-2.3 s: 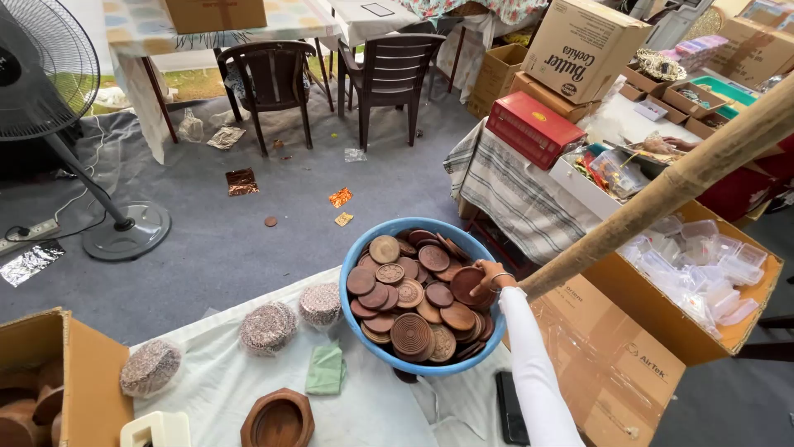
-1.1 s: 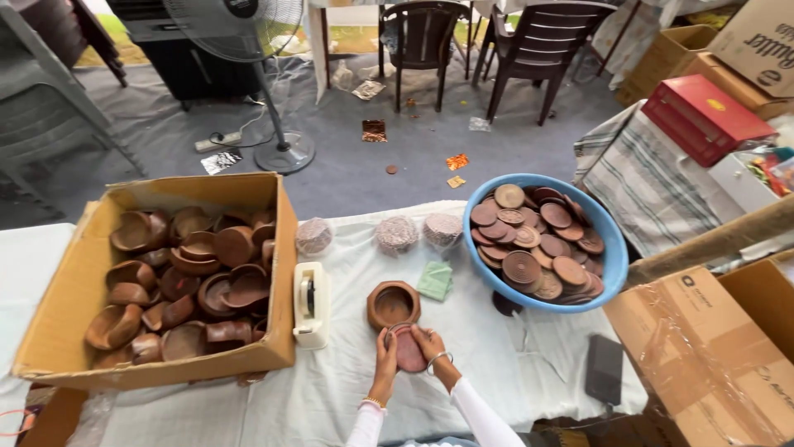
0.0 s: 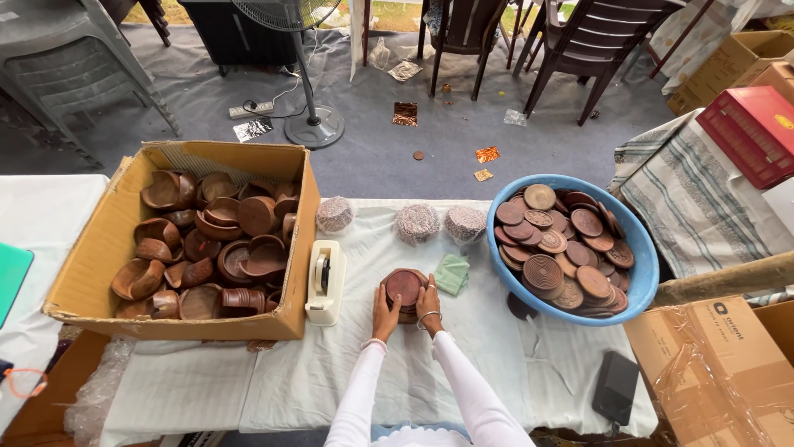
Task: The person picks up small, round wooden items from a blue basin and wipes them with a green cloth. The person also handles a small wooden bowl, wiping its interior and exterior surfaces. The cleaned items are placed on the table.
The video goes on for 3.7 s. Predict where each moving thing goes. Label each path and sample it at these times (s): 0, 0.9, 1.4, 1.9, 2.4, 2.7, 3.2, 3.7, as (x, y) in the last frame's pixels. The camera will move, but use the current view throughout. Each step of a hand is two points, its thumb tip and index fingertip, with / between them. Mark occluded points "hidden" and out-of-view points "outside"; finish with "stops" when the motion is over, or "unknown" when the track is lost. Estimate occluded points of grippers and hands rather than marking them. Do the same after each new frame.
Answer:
octagonal wooden bowl: (404, 297) (400, 292) (404, 289) (404, 290) (420, 312) stops
stack of reddish wooden coasters: (403, 288) (400, 288) (402, 289) (402, 290) (424, 297) (452, 307) (598, 270) (615, 298)
left hand: (401, 294)/(379, 281) (387, 290)/(372, 283) (396, 297)/(377, 283) (400, 299)/(377, 281) (415, 303)/(403, 286) (446, 317)/(425, 288) (406, 344)/(396, 336) (385, 351)/(371, 330)
right hand: (422, 284)/(433, 271) (403, 295)/(417, 287) (406, 292)/(423, 275) (409, 294)/(424, 278) (427, 301)/(442, 286) (453, 303)/(460, 288) (617, 271)/(632, 282) (623, 291)/(639, 303)

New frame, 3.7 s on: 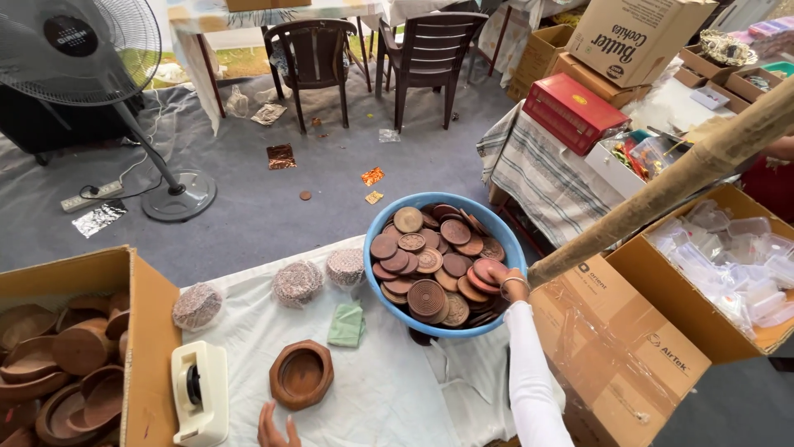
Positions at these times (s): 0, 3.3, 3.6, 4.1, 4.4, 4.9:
brown wooden coaster: hidden (310, 395) (315, 377) hidden hidden hidden
dark brown carved wooden coaster: hidden hidden (427, 286) (319, 367) (320, 386) (305, 369)
left hand: (293, 409)/(270, 395) (300, 396)/(291, 392) (300, 377)/(302, 376) (314, 375)/(312, 365) (316, 389)/(315, 376) (283, 404)/(283, 399)
right hand: (490, 267)/(506, 271) (433, 235)/(439, 233) (406, 267)/(407, 259) (343, 386)/(325, 379) (322, 418)/(312, 355) (307, 393)/(303, 348)

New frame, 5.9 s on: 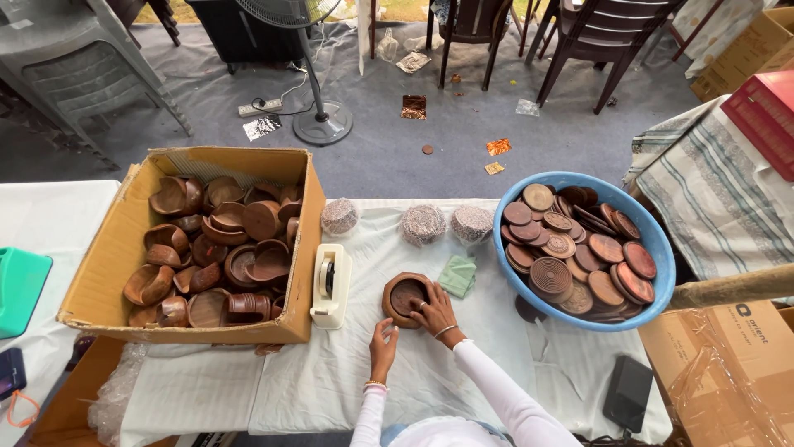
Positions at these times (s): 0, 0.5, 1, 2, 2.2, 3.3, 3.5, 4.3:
octagonal wooden bowl: (407, 299) (409, 302) (409, 306) (415, 294) (415, 285) stops
dark brown carved wooden coaster: (407, 297) (409, 298) (409, 304) (464, 338) (473, 334) (491, 346) stops
golden-brown wooden coaster: hidden hidden hidden hidden hidden hidden (612, 244) (456, 269)
left hand: (397, 327)/(390, 317) (399, 326)/(387, 316) (378, 311)/(383, 314) (407, 307)/(387, 296) (403, 307)/(382, 292) (463, 375)/(450, 330) (464, 374)/(451, 330) (467, 369)/(454, 324)
right hand: (410, 315)/(409, 302) (414, 310)/(417, 289) (428, 311)/(438, 292) (439, 304)/(443, 295) (436, 342)/(442, 315) (595, 262)/(606, 234) (632, 242)/(639, 228) (470, 260)/(469, 257)

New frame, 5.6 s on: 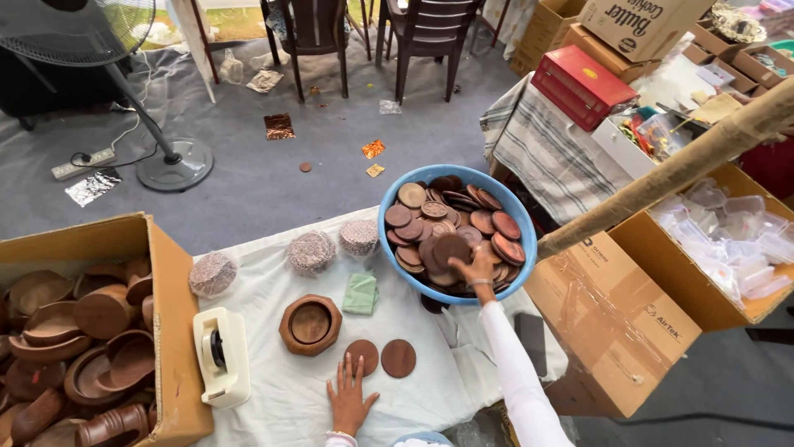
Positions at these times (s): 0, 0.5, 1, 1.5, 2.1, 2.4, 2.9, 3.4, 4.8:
left hand: (381, 394)/(361, 356) (382, 395)/(363, 356) (383, 396)/(363, 357) (385, 395)/(366, 357) (386, 391)/(367, 354) (387, 394)/(368, 355) (388, 393)/(369, 353) (387, 392)/(369, 353) (342, 358)/(340, 356)
right hand: (446, 261)/(467, 242) (439, 283)/(456, 246) (460, 245)/(468, 236) (425, 280)/(415, 253) (452, 219)/(454, 207) (443, 230)/(461, 203) (459, 241)/(469, 225) (438, 241)/(448, 219) (461, 258)/(456, 250)

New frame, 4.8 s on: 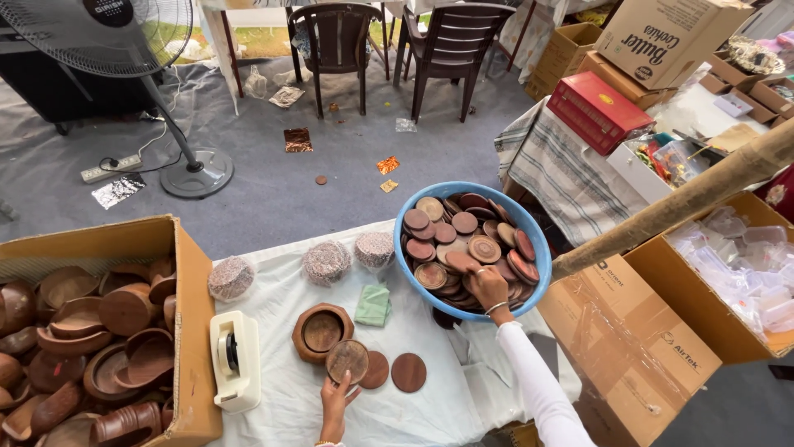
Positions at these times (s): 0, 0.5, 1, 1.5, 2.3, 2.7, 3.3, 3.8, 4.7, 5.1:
greyish patterned wooden coaster: (347, 361) (350, 363) (380, 348) (373, 354) (366, 362) (361, 365) hidden hidden hidden hidden
red-brown carved wooden coaster: (463, 261) (466, 264) (384, 342) (375, 348) (367, 356) (362, 358) (365, 354) hidden hidden hidden
light tan wooden coaster: (485, 250) (485, 250) (485, 250) (485, 250) (474, 245) (445, 245) (369, 350) (344, 358) (316, 328) (331, 330)
left hand: (348, 369)/(346, 367) (351, 372)/(350, 369) (363, 351)/(376, 348) (371, 360)/(371, 351) (365, 365)/(364, 357) (360, 366)/(359, 359) (350, 363)/(356, 352) (336, 361)/(339, 351) (308, 368)/(311, 361) (313, 365)/(302, 361)
right hand: (470, 274)/(465, 265) (485, 264)/(485, 259) (401, 332)/(398, 326) (401, 332)/(399, 325) (458, 262)/(447, 249) (457, 243)/(455, 230) (380, 343)/(373, 333) (345, 384)/(346, 318) (318, 351)/(313, 296) (344, 314)/(359, 303)

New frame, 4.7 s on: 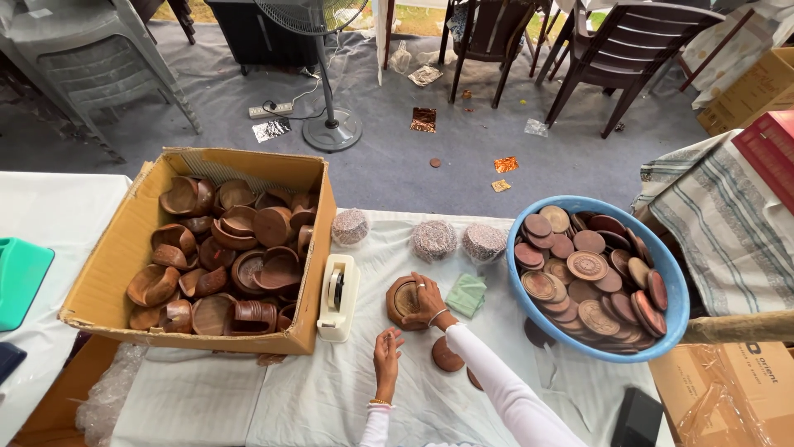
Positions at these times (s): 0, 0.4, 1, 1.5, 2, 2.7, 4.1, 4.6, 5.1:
octagonal wooden bowl: (408, 302) (415, 308) (402, 316) (395, 327) (404, 341) (417, 313) (412, 285) stops
brown wooden coaster: (447, 354) (447, 354) (447, 354) (447, 354) (447, 354) (447, 354) (498, 383) (518, 388) (537, 351)
dark brown carved wooden coaster: (475, 377) (475, 377) (475, 377) (475, 377) (475, 377) (475, 377) (475, 377) (516, 395) (536, 355)
light tan wooden coaster: (408, 299) (416, 306) (399, 324) hidden hidden (403, 348) (411, 340) stops
left hand: (390, 332)/(394, 327) (395, 331)/(385, 324) (366, 320)/(378, 317) (356, 333)/(373, 328) (381, 333)/(369, 328) (371, 306)/(378, 297) (424, 358)/(411, 317) stops
right hand: (403, 320)/(412, 269) (432, 296)/(448, 291) (416, 334)/(427, 305) (414, 345)/(408, 337) (411, 377)/(409, 341) (440, 306)/(426, 308) (475, 385)/(492, 357) (502, 394)/(525, 364) (514, 357)/(545, 329)

